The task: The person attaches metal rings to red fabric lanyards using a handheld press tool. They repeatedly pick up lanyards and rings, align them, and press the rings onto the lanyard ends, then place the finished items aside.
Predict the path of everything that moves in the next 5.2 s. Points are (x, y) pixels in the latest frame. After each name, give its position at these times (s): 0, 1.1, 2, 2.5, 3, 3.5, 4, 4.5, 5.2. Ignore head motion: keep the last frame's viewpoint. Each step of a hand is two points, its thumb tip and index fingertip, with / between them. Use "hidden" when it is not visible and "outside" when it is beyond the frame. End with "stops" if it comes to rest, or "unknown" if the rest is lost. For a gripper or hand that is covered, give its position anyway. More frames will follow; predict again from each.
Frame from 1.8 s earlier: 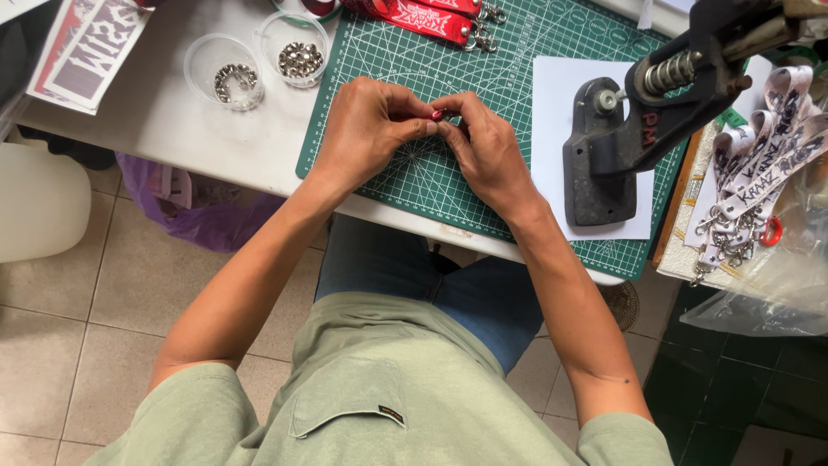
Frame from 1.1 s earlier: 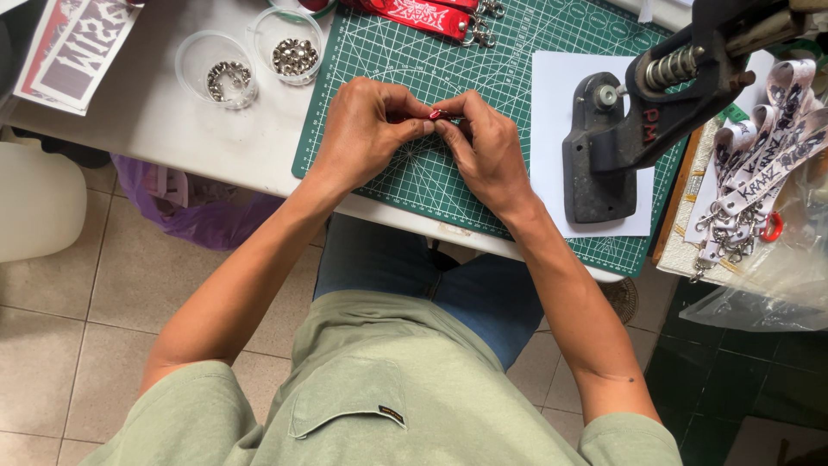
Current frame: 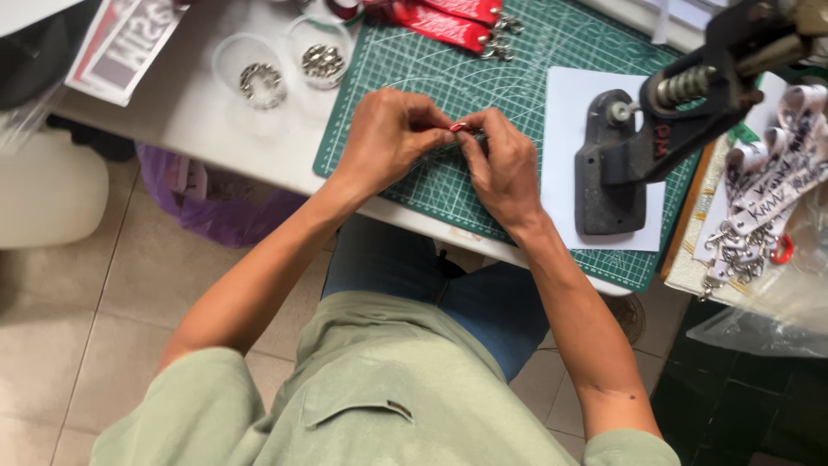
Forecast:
red printed lanyard with metal clasp: (452, 128) (447, 142) (430, 118) (395, 115) (393, 117) (390, 117) (387, 116) (376, 113) (387, 119)
left hand: (451, 131)/(451, 121) (452, 157)/(451, 144) (454, 128)/(447, 116) (425, 157)/(434, 130) (307, 35)/(305, 24) (300, 28)/(310, 10) (309, 23)/(303, 25) (474, 114)/(470, 111) (433, 135)/(436, 107)
right hand: (459, 129)/(465, 123) (456, 152)/(464, 146) (464, 128)/(468, 120) (464, 144)/(460, 138) (477, 118)/(482, 113) (472, 118)/(475, 114) (470, 116)/(474, 109) (469, 124)/(477, 110) (467, 130)/(471, 129)

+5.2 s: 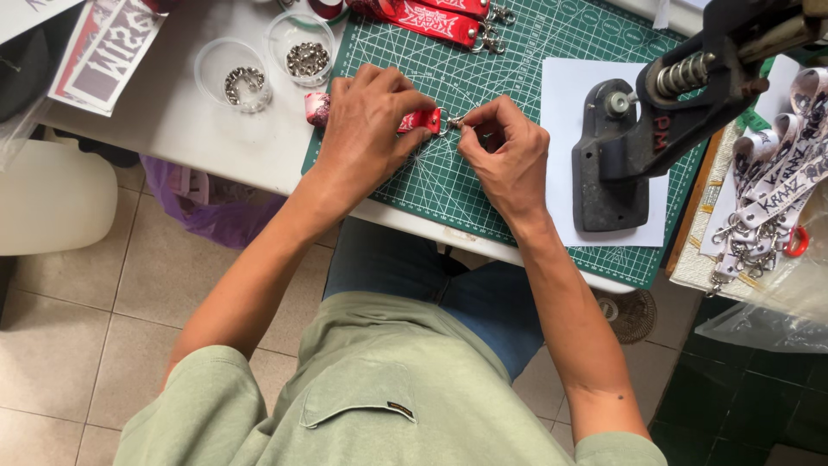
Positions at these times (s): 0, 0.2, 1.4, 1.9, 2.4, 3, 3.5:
red printed lanyard with metal clasp: (382, 116) (382, 116) (397, 130) (394, 132) (399, 119) (402, 122) (444, 94)
left hand: (431, 131)/(432, 103) (431, 132)/(426, 107) (444, 136)/(442, 125) (446, 140)/(441, 128) (432, 122)/(429, 113) (445, 124)/(434, 114) (479, 150)/(459, 113)
right hand: (465, 125)/(468, 124) (460, 126)/(461, 122) (456, 135)/(461, 100) (453, 133)/(453, 120) (444, 127)/(449, 112) (456, 125)/(461, 110) (491, 94)/(494, 84)

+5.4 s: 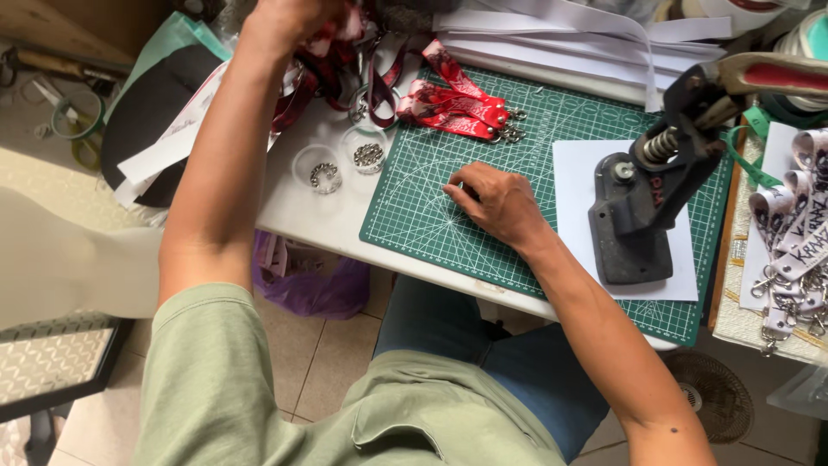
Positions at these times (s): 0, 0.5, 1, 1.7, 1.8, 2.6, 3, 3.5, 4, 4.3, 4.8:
red printed lanyard with metal clasp: hidden hidden (450, 82) (436, 222) (444, 232) (509, 211) (488, 252) (444, 267) (420, 264) (415, 264) (410, 264)
right hand: (447, 189)/(456, 186) (443, 174)/(448, 179) (490, 154)/(469, 125) (475, 208)/(470, 187) (485, 208)/(485, 186) (399, 156)/(399, 147) (376, 158)/(378, 159) (352, 169)/(349, 171) (331, 166)/(334, 170) stops

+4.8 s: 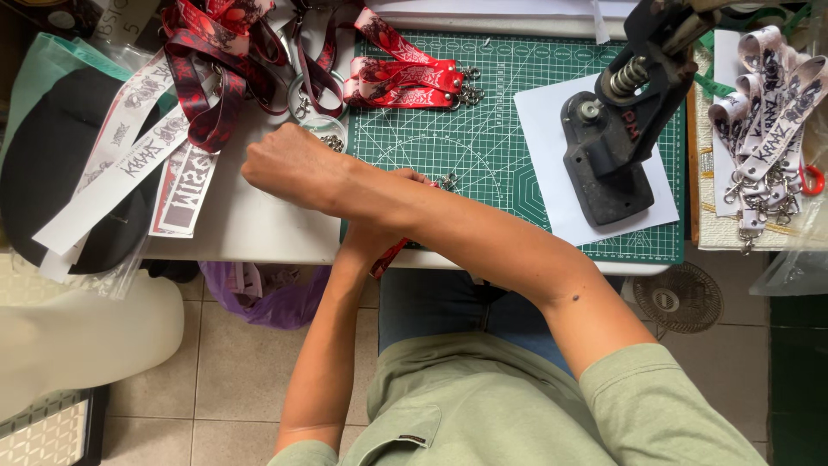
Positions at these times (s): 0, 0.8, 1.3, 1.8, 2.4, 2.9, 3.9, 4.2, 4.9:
red printed lanyard with metal clasp: (392, 251) (418, 147) (406, 148) (406, 150) (352, 162) (352, 166) (372, 170) (389, 157) (402, 152)
left hand: (434, 202)/(432, 193) (443, 151)/(435, 152) (414, 144)/(416, 135) (426, 146)/(422, 135) (379, 160)/(378, 153) (378, 163)/(373, 155) (399, 165)/(397, 162) (415, 169)/(417, 160) (454, 145)/(450, 129)
right hand: (278, 169)/(281, 171) (473, 109)/(475, 105) (443, 141)/(434, 128) (436, 151)/(435, 144) (390, 162)/(390, 131) (384, 175)/(379, 145) (412, 166)/(415, 152) (430, 164)/(433, 153) (464, 141)/(461, 128)

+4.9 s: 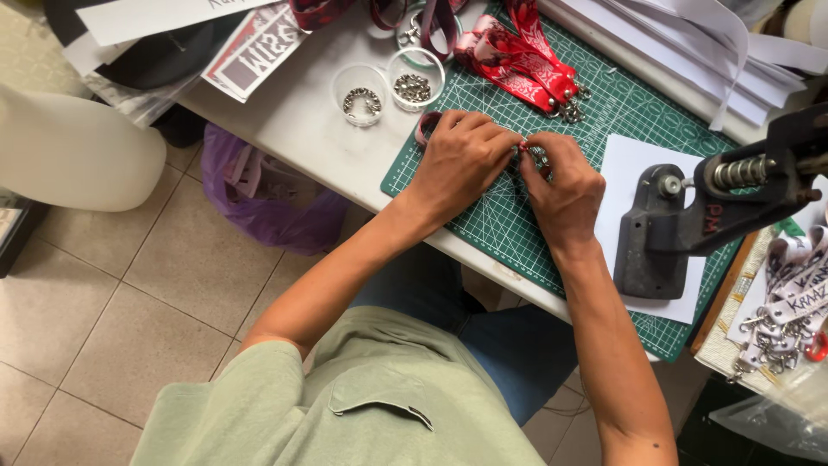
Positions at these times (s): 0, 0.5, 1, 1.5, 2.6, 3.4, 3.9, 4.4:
red printed lanyard with metal clasp: (466, 132) (452, 131) (446, 133) (446, 133) (435, 139) (437, 146) (440, 148) (443, 147)
left hand: (516, 152)/(521, 135) (394, 68)/(396, 59) (382, 65)/(383, 66) (434, 82)/(431, 71) (473, 161)/(482, 140) (478, 159)/(473, 143) (484, 164)/(476, 151) (483, 158)/(481, 147)
right hand: (525, 153)/(530, 139) (496, 168)/(506, 152) (506, 146)/(512, 142) (513, 136)/(514, 131) (497, 153)/(501, 146) (485, 166)/(488, 158) (488, 165)/(495, 154) (487, 162)/(495, 145)

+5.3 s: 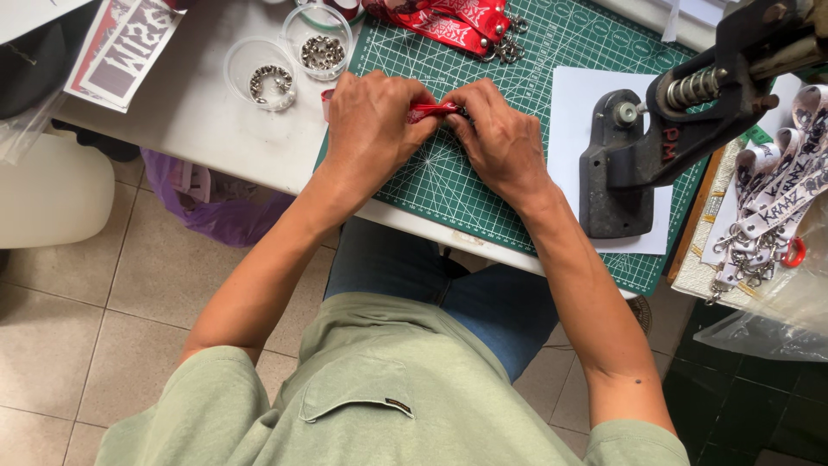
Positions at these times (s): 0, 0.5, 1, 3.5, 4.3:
red printed lanyard with metal clasp: (401, 110) (409, 118) (406, 118) (422, 51) (422, 51)
left hand: (439, 117)/(428, 103) (444, 120)/(434, 113) (443, 122)/(433, 117) outside (429, 129)/(429, 119)
right hand: (445, 119)/(451, 102) (450, 117)/(453, 101) (448, 116)/(451, 107) (474, 75)/(473, 48) (450, 128)/(453, 116)

